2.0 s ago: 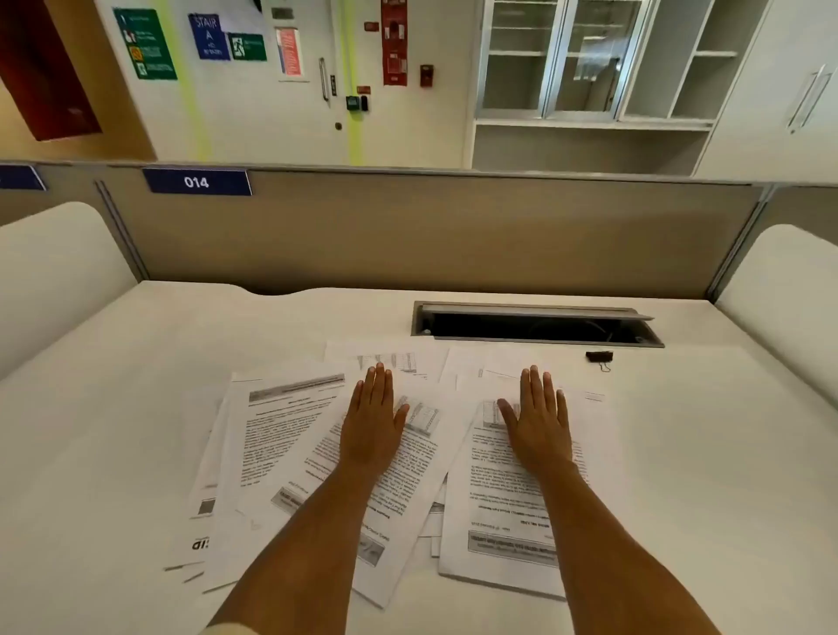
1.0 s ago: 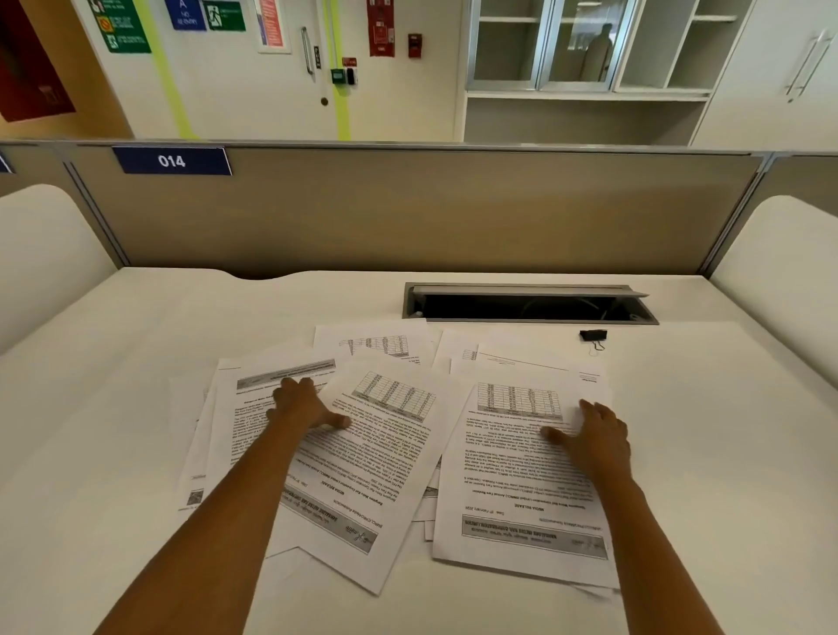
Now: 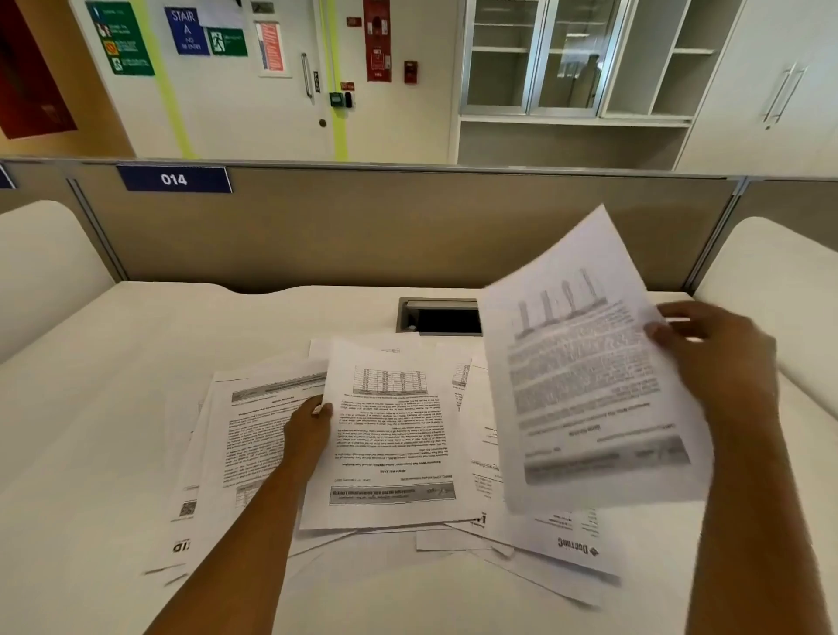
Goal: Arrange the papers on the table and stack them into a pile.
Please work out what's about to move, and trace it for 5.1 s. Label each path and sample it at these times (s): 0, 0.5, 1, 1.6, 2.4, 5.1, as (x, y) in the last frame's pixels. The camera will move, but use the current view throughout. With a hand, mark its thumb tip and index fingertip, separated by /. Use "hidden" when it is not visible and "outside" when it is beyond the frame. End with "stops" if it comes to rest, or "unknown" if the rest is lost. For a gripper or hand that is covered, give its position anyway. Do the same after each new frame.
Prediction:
stack of printed papers: (388, 439) (388, 450) (396, 433) (395, 432) (390, 441) (462, 442)
printed sheet with table: (589, 373) (406, 415) hidden hidden hidden hidden
Lucid invoice sheet: (537, 524) (537, 524) (529, 453) (569, 417) (389, 428) (461, 434)
printed sheets with grey header: (255, 452) (255, 452) (255, 452) (255, 452) (255, 452) (315, 341)
left hand: (329, 403)/(324, 396) (326, 390)/(325, 396) (336, 412)/(328, 398) (328, 401)/(327, 401) (337, 411)/(336, 402) (250, 305)/(254, 314)
right hand: (647, 319)/(648, 307) (468, 391)/(463, 374) (558, 445)/(616, 447) (621, 387)/(627, 377) (442, 414)/(461, 387) (505, 424)/(507, 417)

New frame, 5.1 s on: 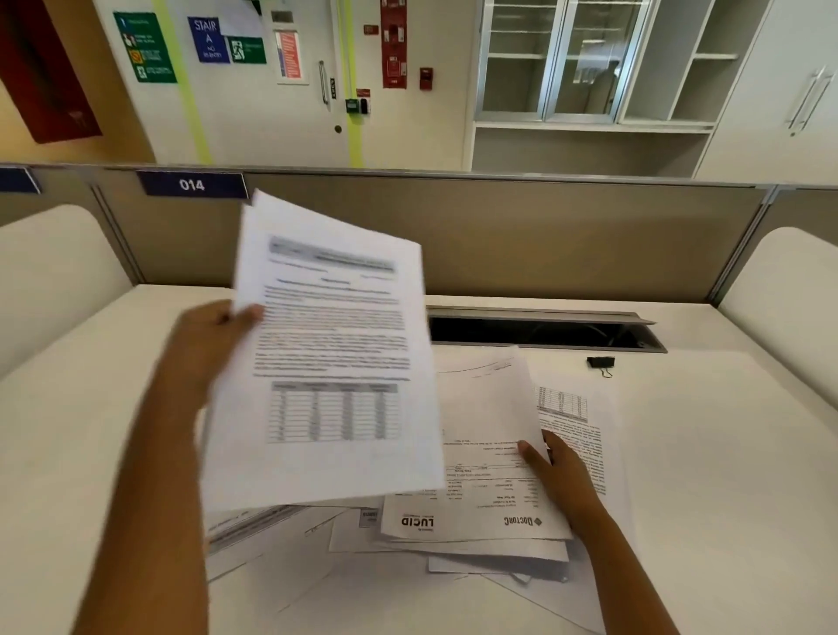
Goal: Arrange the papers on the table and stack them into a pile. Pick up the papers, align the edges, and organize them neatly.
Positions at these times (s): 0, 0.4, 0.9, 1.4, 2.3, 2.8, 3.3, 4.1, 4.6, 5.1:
stack of printed papers: (478, 458) (464, 454) (464, 453) (463, 451) (463, 450) (466, 495) (468, 440) (489, 363) (487, 372) (486, 372)
printed sheets with grey header: (330, 356) (460, 441) hidden hidden hidden hidden hidden hidden hidden hidden
printed sheet with table: hidden (312, 425) (326, 426) (289, 420) (247, 403) (421, 367) (466, 431) hidden hidden hidden
printed sheet with table: hidden (221, 483) (221, 483) (221, 483) (262, 474) (433, 443) hidden hidden hidden hidden
left hand: (264, 313)/(268, 323) (406, 390)/(398, 391) (308, 421)/(246, 409) (243, 431)/(220, 437) (187, 396)/(165, 401) (372, 354)/(360, 347) (438, 413)/(397, 400) (442, 335)/(412, 308) (403, 239)/(409, 289) (436, 319)/(428, 315)
right hand: (521, 440)/(523, 432) (517, 428)/(514, 425) (507, 447)/(512, 443) (510, 449)/(512, 443) (509, 447)/(514, 442) (525, 435)/(513, 437) (512, 434)/(508, 431) (521, 358)/(534, 343) (608, 254)/(572, 265) (544, 343)/(539, 330)

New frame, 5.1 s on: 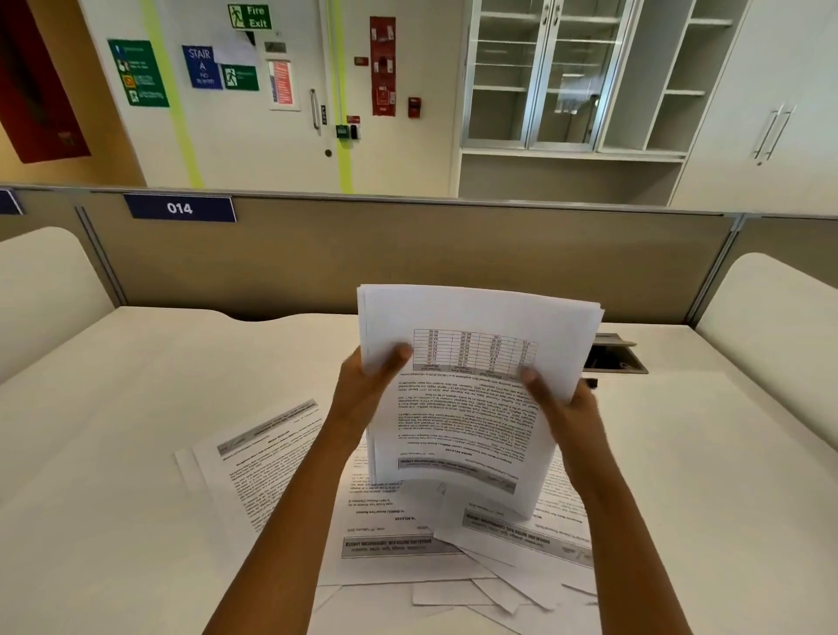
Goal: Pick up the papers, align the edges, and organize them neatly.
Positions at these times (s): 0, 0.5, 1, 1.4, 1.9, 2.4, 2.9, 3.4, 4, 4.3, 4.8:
stack of printed papers: (469, 397) (469, 374) (433, 345) (436, 439) (446, 435) (455, 391) (447, 367) (461, 383) (490, 421) (489, 422) (483, 426)
printed sheets with grey header: (266, 471) (266, 471) (266, 471) (266, 471) (266, 471) (266, 471) (266, 471) (266, 471) (290, 480) (303, 479) (293, 481)
left hand: (418, 345)/(411, 340) (426, 389)/(428, 379) (419, 372)/(407, 371) (343, 431)/(329, 408) (348, 429)/(345, 418) (370, 396)/(364, 382) (366, 382)/(363, 374) (393, 420)/(382, 411) (294, 467)/(227, 454) (307, 469)/(223, 459) (288, 476)/(236, 483)
right hand: (524, 368)/(520, 355) (487, 419)/(494, 403) (461, 410)/(471, 390) (497, 453)/(505, 440) (519, 440)/(531, 421) (520, 413)/(524, 400) (527, 403)/(545, 391) (476, 419)/(489, 397) (516, 453)/(529, 432) (519, 454)/(528, 435) (515, 456)/(524, 437)

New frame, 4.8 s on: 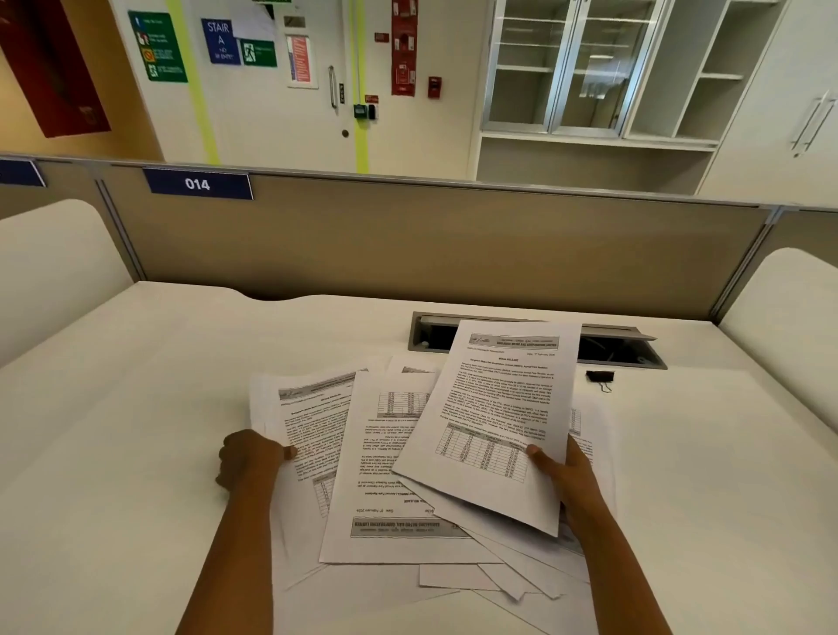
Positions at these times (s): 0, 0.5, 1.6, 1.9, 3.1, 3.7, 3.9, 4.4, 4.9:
stack of printed papers: (495, 414) (494, 419) (476, 453) (474, 453) (475, 451) (471, 461) (475, 458) (476, 420) (489, 381)
printed sheets with grey header: (308, 458) (300, 392) (476, 446) hidden hidden hidden hidden hidden hidden
printed sheet with table: (377, 471) (377, 471) (377, 471) (377, 438) (309, 346) (465, 457) (472, 455) hidden hidden
left hand: (300, 453)/(249, 458) (241, 368)/(220, 362) (417, 416)/(409, 398) (384, 435)/(347, 405) (243, 312)/(226, 310) (438, 408)/(410, 390) (434, 408)/(397, 393) (427, 385)/(418, 374) (414, 302)/(415, 293)
right hand: (527, 445)/(537, 427) (527, 449)/(534, 430) (526, 437)/(515, 432) (519, 451)/(516, 437) (518, 453)/(513, 437) (527, 420)/(519, 421) (538, 414)/(524, 420) (525, 418)/(521, 402) (583, 344)/(554, 327)

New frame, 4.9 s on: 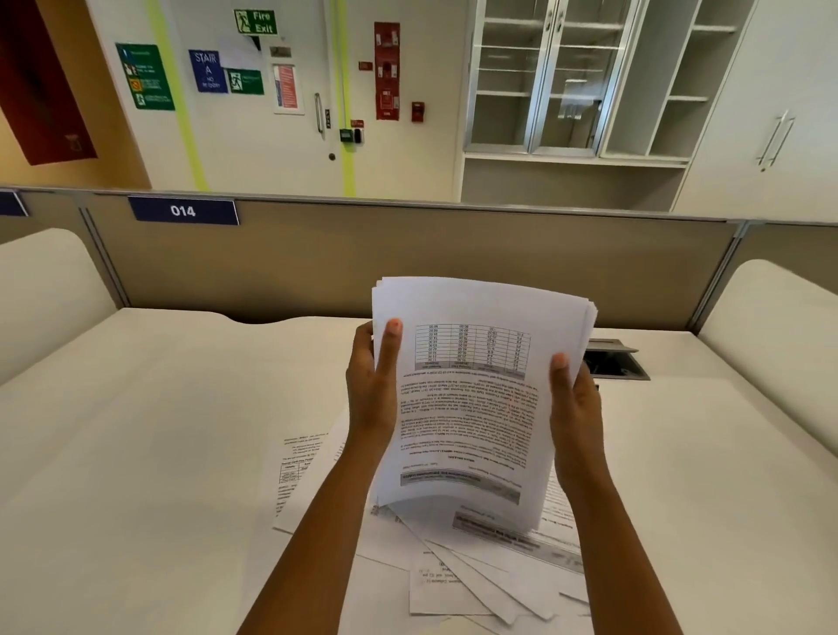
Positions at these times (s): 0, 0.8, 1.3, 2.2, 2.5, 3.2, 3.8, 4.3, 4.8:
stack of printed papers: (471, 399) (469, 403) (476, 375) (429, 409) (441, 443) (451, 377) (451, 395) (460, 356) (484, 345)
left hand: (396, 324)/(398, 314) (386, 276)/(403, 320) (430, 349)/(428, 342) (356, 411)/(333, 402) (341, 449)/(330, 435) (352, 394)/(344, 384) (371, 397)/(369, 394) (400, 396)/(395, 393) (390, 378)/(383, 359)
right hand: (559, 361)/(533, 344) (576, 290)/(560, 299) (517, 366)/(522, 356) (482, 439)/(492, 421) (504, 448)/(530, 434) (531, 405)/(540, 392) (516, 424)/(521, 413) (494, 394)/(502, 380) (498, 389)/(508, 370)

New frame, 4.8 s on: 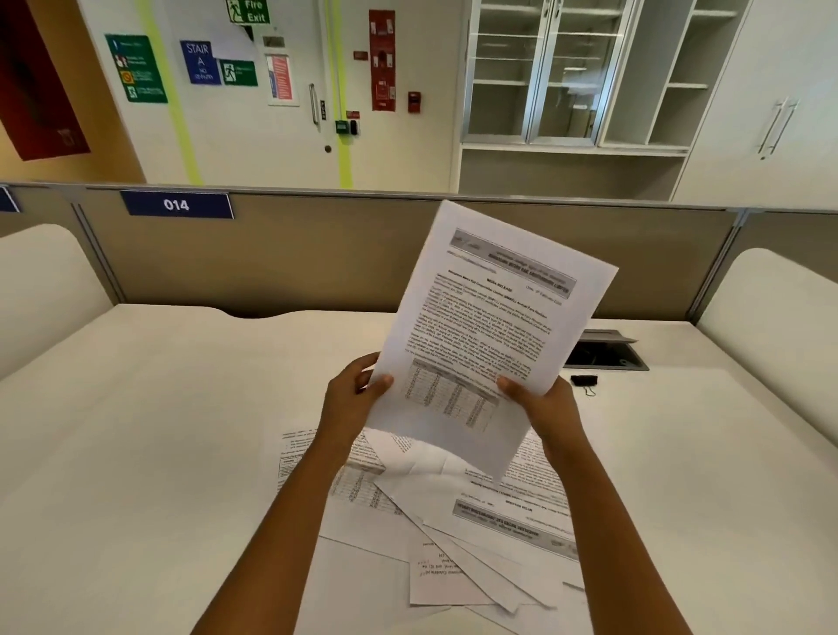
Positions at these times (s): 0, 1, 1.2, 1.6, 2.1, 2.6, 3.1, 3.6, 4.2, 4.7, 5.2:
stack of printed papers: (482, 336) (403, 418) (405, 424) (404, 433) (404, 455) (413, 440) stops
printed sheet with table: (517, 491) (529, 471) (528, 476) (552, 465) (499, 362) (418, 436) hidden hidden hidden hidden hidden
printed sheet with table: hidden hidden hidden hidden (510, 525) (510, 525) (521, 486) (520, 484) (533, 328) (418, 438) (413, 441)
left hand: (387, 371)/(380, 353) (363, 436)/(361, 430) (362, 441)/(360, 436) (365, 445)/(362, 436) (370, 445)/(368, 431) (357, 424)/(362, 432) (359, 438)/(358, 429) (360, 437)/(354, 426) (360, 425)/(355, 422) (354, 413)/(366, 424) (362, 439)/(359, 425)
right hand: (496, 381)/(506, 362) (552, 479)/(617, 483) (547, 487)/(612, 490) (593, 469)/(607, 457) (545, 368)/(561, 351) (464, 425)/(481, 405) (550, 453)/(594, 472) (534, 481)/(542, 455) (580, 319)/(598, 306) (458, 406)/(472, 383) (558, 441)/(598, 448)

